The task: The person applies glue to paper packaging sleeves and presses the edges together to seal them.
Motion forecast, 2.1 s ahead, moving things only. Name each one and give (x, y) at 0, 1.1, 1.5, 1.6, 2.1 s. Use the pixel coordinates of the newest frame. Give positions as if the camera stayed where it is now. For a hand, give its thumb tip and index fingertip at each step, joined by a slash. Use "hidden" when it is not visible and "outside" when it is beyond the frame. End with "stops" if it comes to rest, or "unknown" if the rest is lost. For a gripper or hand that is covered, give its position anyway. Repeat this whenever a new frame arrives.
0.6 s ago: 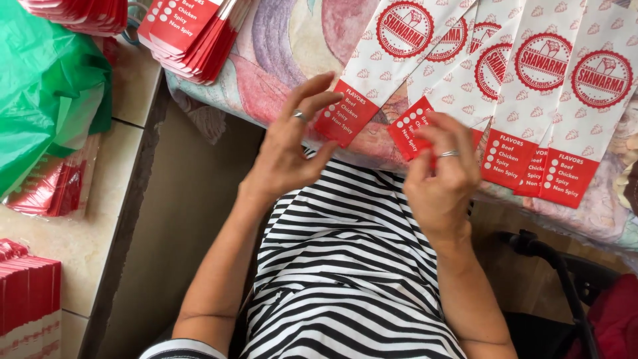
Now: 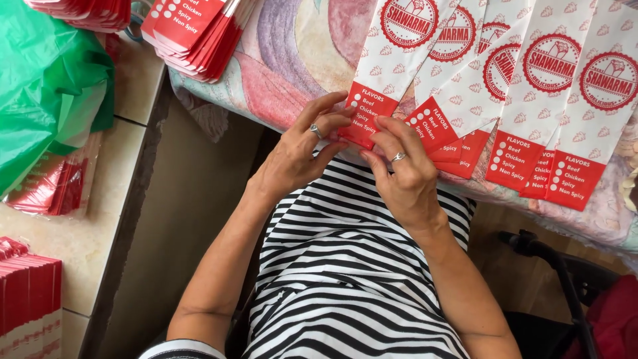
left hand: (347, 141)/(354, 123) (345, 126)/(336, 129) (345, 124)/(338, 101) (346, 125)/(339, 98) (347, 120)/(340, 105)
right hand: (361, 148)/(371, 136) (372, 138)/(378, 147) (373, 139)/(384, 139) (373, 136)/(382, 133) (375, 138)/(377, 126)

